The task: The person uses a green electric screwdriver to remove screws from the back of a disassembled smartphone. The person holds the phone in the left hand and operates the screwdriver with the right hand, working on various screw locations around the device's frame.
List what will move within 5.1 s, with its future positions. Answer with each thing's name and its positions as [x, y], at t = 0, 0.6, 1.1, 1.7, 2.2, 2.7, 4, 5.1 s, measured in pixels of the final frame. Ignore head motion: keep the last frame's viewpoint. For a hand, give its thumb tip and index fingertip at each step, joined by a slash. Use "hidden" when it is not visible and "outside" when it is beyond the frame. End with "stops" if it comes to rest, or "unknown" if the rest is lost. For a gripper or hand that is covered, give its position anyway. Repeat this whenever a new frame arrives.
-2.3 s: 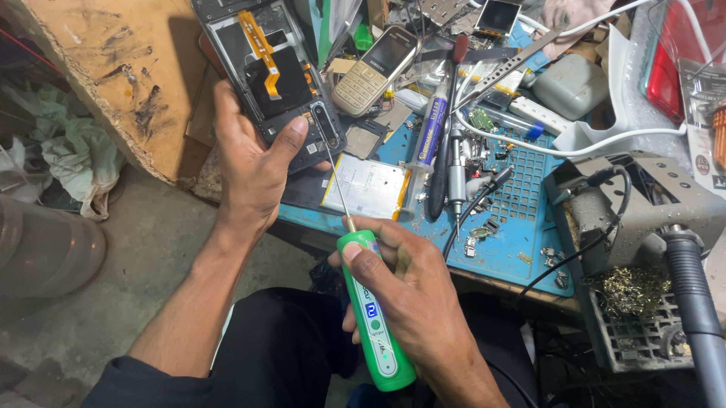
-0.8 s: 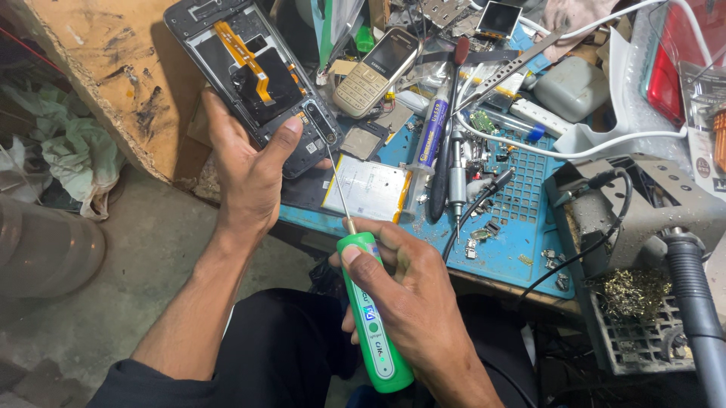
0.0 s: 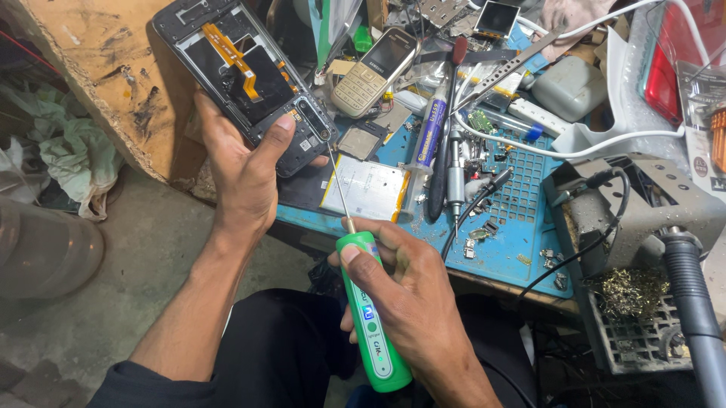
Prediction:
left hand: [290, 117]/[237, 64] [291, 116]/[241, 64] [291, 115]/[247, 65] [291, 112]/[259, 67] [291, 113]/[262, 68] [292, 113]/[262, 70] [293, 114]/[264, 75] [291, 112]/[258, 71]

